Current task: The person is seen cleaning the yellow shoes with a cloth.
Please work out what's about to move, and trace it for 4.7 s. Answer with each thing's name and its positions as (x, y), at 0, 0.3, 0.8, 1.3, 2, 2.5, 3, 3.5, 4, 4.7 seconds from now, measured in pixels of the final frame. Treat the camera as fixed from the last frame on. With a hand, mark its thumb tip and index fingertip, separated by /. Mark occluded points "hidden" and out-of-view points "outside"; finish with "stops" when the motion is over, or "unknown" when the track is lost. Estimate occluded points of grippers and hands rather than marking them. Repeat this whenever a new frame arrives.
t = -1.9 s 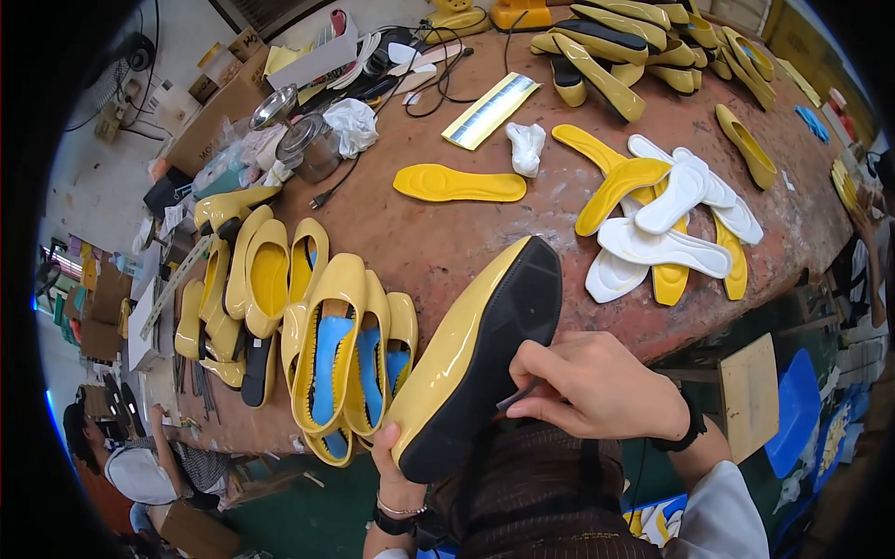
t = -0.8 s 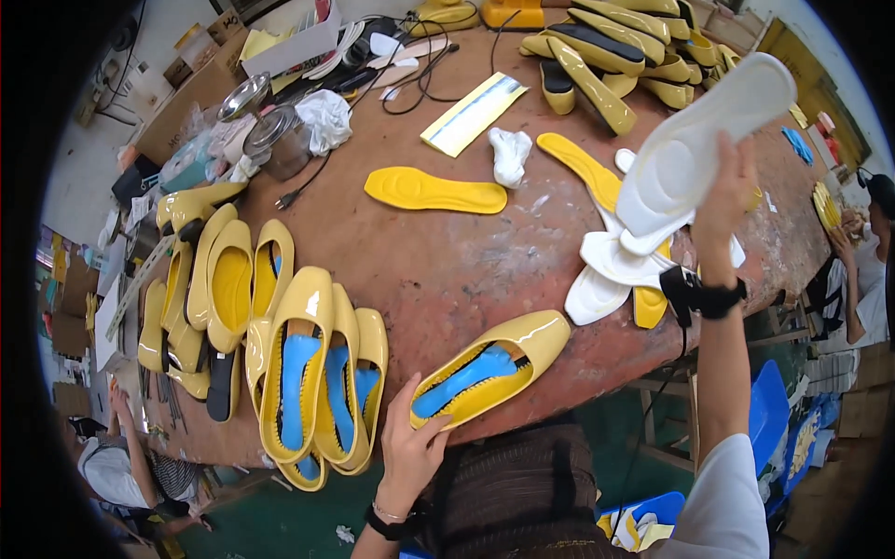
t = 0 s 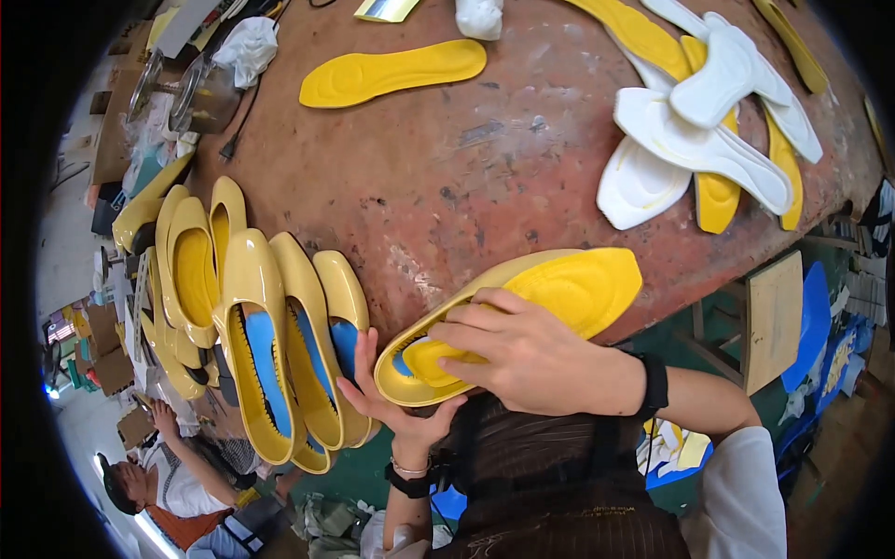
glossy yellow flat shoe: (482, 319) (487, 324) (512, 321) (512, 309) (534, 269) (534, 268) (533, 272) (534, 274) (540, 270) (119, 335)
glossy yellow flat shoe: (257, 345) (257, 345) (257, 345) (257, 345) (257, 345) (257, 345) (257, 345) (257, 345) (257, 345) (278, 336)
yellow and white insole: (529, 310) (497, 316) (459, 336) (431, 364) (458, 426) (453, 352) (451, 342) (503, 335) (511, 352) hidden
yellow and white insole: (702, 148) (702, 148) (702, 148) (702, 148) (702, 148) (702, 148) (702, 148) (702, 148) (702, 148) (689, 107)
left hand: (474, 393)/(331, 373) (476, 396)/(333, 383) (484, 408)/(353, 363) (416, 373)/(410, 355) (544, 400)/(535, 359) (548, 400)/(541, 360) (543, 401)/(535, 385) (543, 399)/(537, 354) (549, 397)/(545, 359) (307, 419)/(276, 398)
right hand: (477, 384)/(457, 361) (459, 388)/(444, 369) (459, 381)/(434, 361) (479, 367)/(457, 352) (544, 381)/(538, 362) (531, 312)/(517, 275) (536, 349)/(533, 280) (541, 280)/(534, 242) (531, 262)/(529, 251) (738, 166)/(735, 142)

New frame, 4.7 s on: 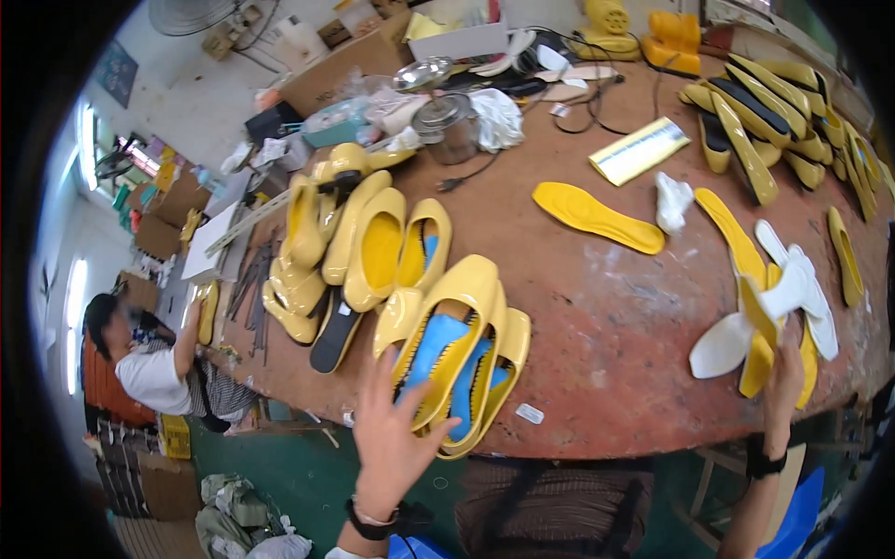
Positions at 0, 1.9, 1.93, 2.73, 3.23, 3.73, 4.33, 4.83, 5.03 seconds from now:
glossy yellow flat shoe: (445, 340) (611, 411) (612, 412) (602, 400) (624, 387) stops
yellow and white insole: (759, 313) (609, 431) (608, 431) (618, 397) (618, 435) (618, 399) (619, 396) (618, 407) (622, 400)
left hand: (429, 411)/(423, 380) (564, 475)/(494, 405) (564, 477)/(500, 402) (566, 448)/(553, 421) (595, 480)/(595, 453) (605, 479)/(609, 443) (603, 479)/(600, 456) stops
right hand: (777, 358)/(780, 342) (556, 452)/(553, 430) (553, 454)/(547, 432) (606, 423)/(601, 405) (620, 457)/(622, 432) (622, 399)/(630, 360) (613, 401)/(621, 365) (609, 392)/(621, 357) (611, 417)/(619, 378)

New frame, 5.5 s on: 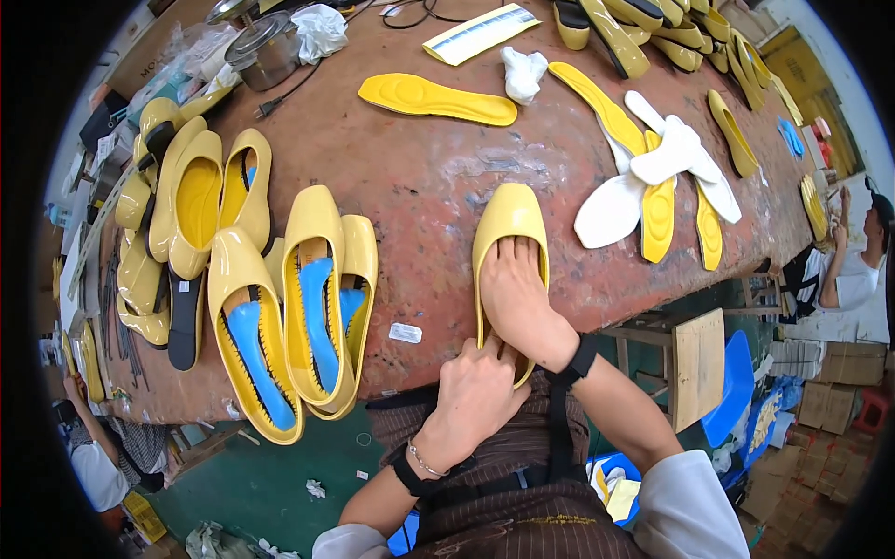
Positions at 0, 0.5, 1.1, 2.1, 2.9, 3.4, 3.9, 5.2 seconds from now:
glossy yellow flat shoe: (510, 282) (514, 288) (488, 275) hidden hidden hidden hidden hidden
glossy yellow flat shoe: (316, 293) (316, 293) (316, 293) (316, 297) (466, 321) (475, 321) (479, 318) (492, 286)
yellow and white insole: (506, 307) (508, 321) (487, 278) hidden hidden hidden hidden hidden
yellow and white insole: (668, 152) (668, 152) (668, 152) (738, 168) (547, 297) (493, 325) (486, 321) (497, 291)
left hand: (521, 382)/(510, 356) (522, 390)/(518, 341) (498, 375)/(487, 348) (357, 378)/(338, 372) (455, 384)/(389, 339) (462, 391)/(361, 341) (454, 404)/(392, 324) (510, 394)/(497, 357)
right hand: (495, 282)/(499, 241) (497, 284)/(499, 276) (545, 322)/(517, 302) (762, 148)/(748, 127) (500, 353)/(481, 328) (445, 377)/(436, 363) (439, 394)/(407, 383) (499, 314)/(489, 273)

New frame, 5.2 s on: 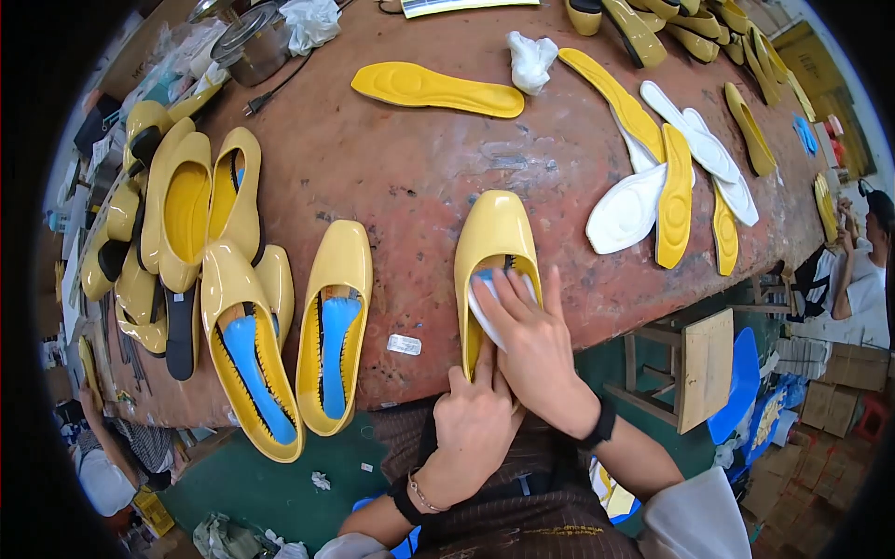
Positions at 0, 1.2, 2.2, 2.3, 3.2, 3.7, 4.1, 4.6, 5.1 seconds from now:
glossy yellow flat shoe: (496, 291) (502, 290) (499, 293) (498, 292) (159, 209) (122, 180) stops
glossy yellow flat shoe: (249, 352) (249, 352) (249, 352) (249, 352) (249, 352) (261, 336) (459, 342) (444, 366) (466, 341)
yellow and white insole: (501, 305) (498, 299) (495, 319) (493, 317) (143, 227) (129, 197) (121, 173) stops
yellow and white insole: (438, 89) (438, 89) (438, 89) (438, 89) (428, 97) (499, 130) (718, 311) (543, 317) (477, 354)
left hand: (513, 404)/(500, 366) (518, 401)/(502, 361) (513, 400)/(502, 349) (512, 401)/(502, 346) (159, 350)/(129, 312) (306, 408)/(285, 398) (427, 437)/(419, 426) (442, 406)/(370, 379) (452, 415)/(326, 396)
right hand: (503, 324)/(492, 281) (496, 316)/(507, 260) (498, 277)/(499, 264) (497, 274)/(498, 267) (499, 112)/(489, 95) (495, 122)/(490, 78) (732, 265)/(696, 258) (538, 348)/(526, 302) (430, 395)/(414, 378)

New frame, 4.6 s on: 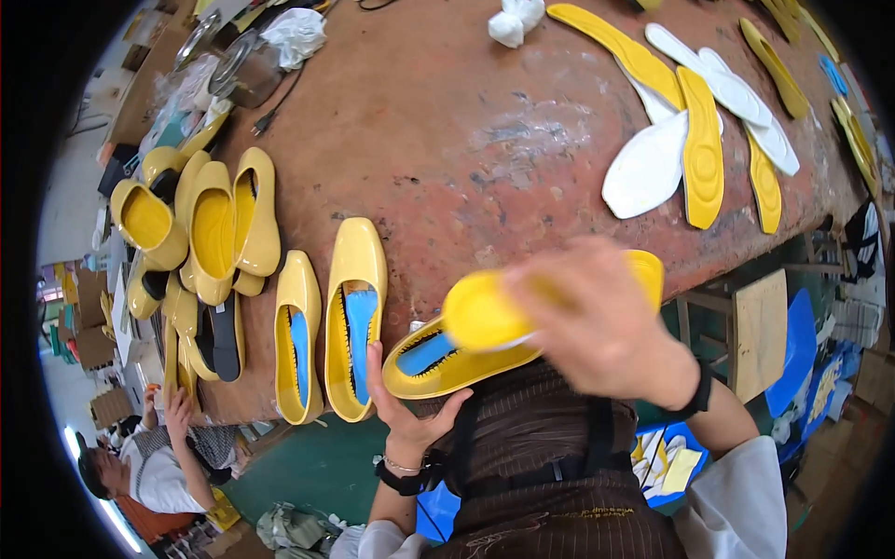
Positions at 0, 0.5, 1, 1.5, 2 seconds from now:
glossy yellow flat shoe: (468, 349) (490, 322) (491, 324) (478, 307) (534, 274)
yellow and white insole: (552, 296) (502, 333) (504, 331) (487, 306) (521, 330)
left hand: (468, 390)/(383, 369) (478, 399)/(345, 387) (433, 386)/(417, 344) (463, 375)/(434, 351) (543, 393)/(534, 363)
right hand: (543, 333)/(523, 284) (453, 380)/(437, 364) (449, 396)/(419, 380) (503, 330)/(479, 318) (539, 359)/(531, 337)

